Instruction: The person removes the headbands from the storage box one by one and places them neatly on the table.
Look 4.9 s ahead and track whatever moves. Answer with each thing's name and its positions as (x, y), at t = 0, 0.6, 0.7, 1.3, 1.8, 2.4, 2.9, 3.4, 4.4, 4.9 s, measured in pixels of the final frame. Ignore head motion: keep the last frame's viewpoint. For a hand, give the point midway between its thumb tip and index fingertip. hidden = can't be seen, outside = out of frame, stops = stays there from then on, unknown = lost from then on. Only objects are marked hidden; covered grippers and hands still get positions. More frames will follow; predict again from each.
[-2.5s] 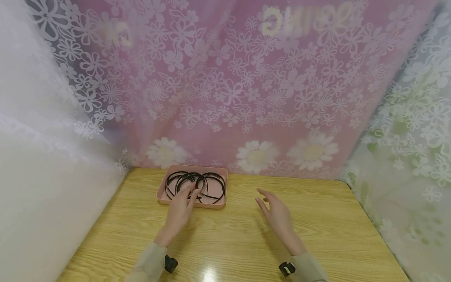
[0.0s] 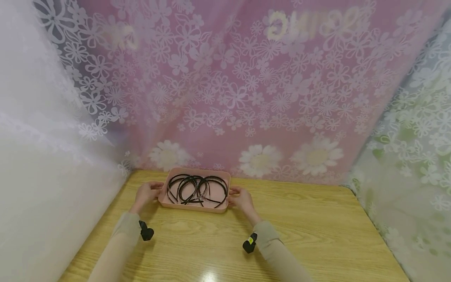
pink rectangular storage tray: (195, 190) (196, 190) (197, 190) (203, 191) (209, 192) (218, 192) (226, 193) (234, 194) (240, 194) (240, 194)
left hand: (167, 187) (169, 188) (170, 188) (176, 189) (182, 189) (190, 190) (198, 190) (205, 191) (211, 192) (211, 192)
right hand: (233, 192) (235, 193) (236, 193) (242, 193) (248, 194) (257, 194) (265, 195) (272, 196) (278, 196) (278, 196)

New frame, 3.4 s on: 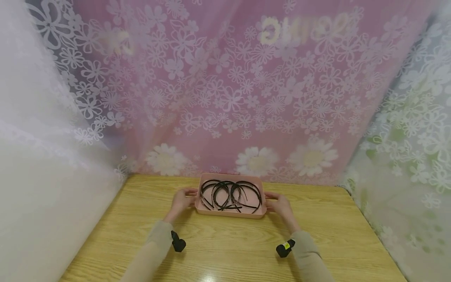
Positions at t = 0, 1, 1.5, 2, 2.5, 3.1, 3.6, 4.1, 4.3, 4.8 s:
pink rectangular storage tray: (231, 196) (237, 196) (237, 196) (238, 199) (238, 201) (238, 204) (239, 207) (239, 210) (239, 212) (239, 215)
left hand: (202, 194) (208, 195) (208, 195) (208, 198) (208, 200) (208, 203) (207, 206) (207, 210) (206, 211) (205, 215)
right hand: (269, 197) (275, 197) (275, 197) (276, 200) (276, 203) (277, 205) (278, 208) (279, 211) (279, 213) (280, 217)

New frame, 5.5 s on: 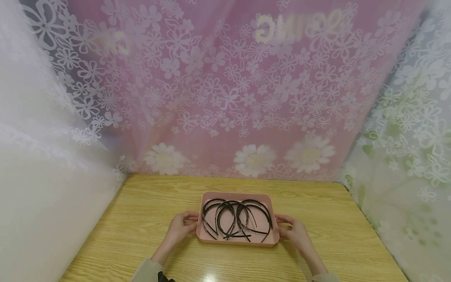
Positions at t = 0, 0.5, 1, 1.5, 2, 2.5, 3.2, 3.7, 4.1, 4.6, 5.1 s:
left hand: (204, 219) (203, 223) (202, 227) (204, 218) (212, 208) stops
right hand: (279, 221) (280, 225) (280, 228) (280, 228) (280, 228) (280, 225) (263, 201) (246, 207) (247, 209) (251, 209) (252, 212)

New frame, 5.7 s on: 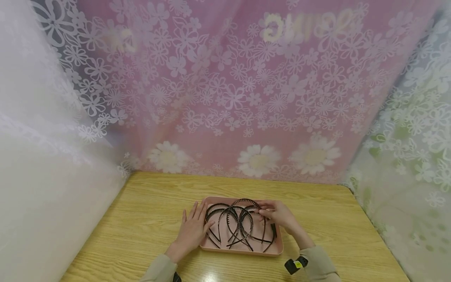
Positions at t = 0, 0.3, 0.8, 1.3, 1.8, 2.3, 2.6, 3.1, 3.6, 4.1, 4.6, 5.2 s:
black toothed headband: (244, 217) (246, 211) (250, 206) (260, 201) (273, 200) (284, 198) (290, 197) (295, 195) (291, 201) stops
right hand: (262, 207) (264, 201) (270, 197) (280, 194) (292, 193) (304, 192) (309, 191) (315, 192) (310, 196) (308, 200) (309, 201) (307, 191)

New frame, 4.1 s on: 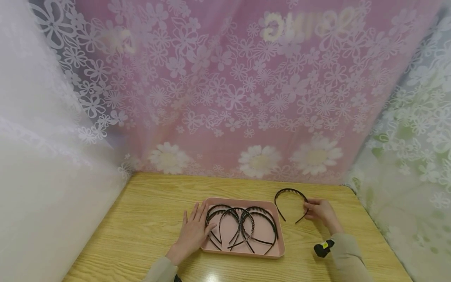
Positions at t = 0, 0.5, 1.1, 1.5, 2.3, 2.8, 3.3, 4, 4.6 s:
right hand: (310, 201) (311, 202) (309, 192) (304, 188) (286, 187) (273, 194) (265, 204) (258, 213) (255, 218)

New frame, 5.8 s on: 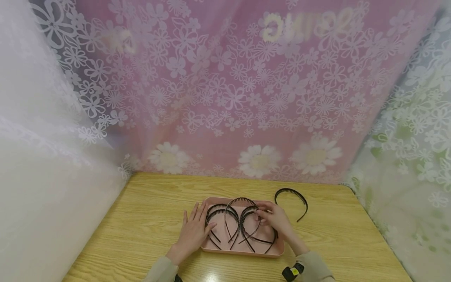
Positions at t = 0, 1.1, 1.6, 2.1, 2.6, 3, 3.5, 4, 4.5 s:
thin black toothed headband: (242, 218) (259, 208) (269, 207) (281, 204) (294, 202) (306, 201) (317, 201) (328, 201) (335, 199)
right hand: (261, 207) (278, 198) (289, 197) (300, 196) (314, 195) (325, 196) (335, 197) (346, 195) (354, 192)

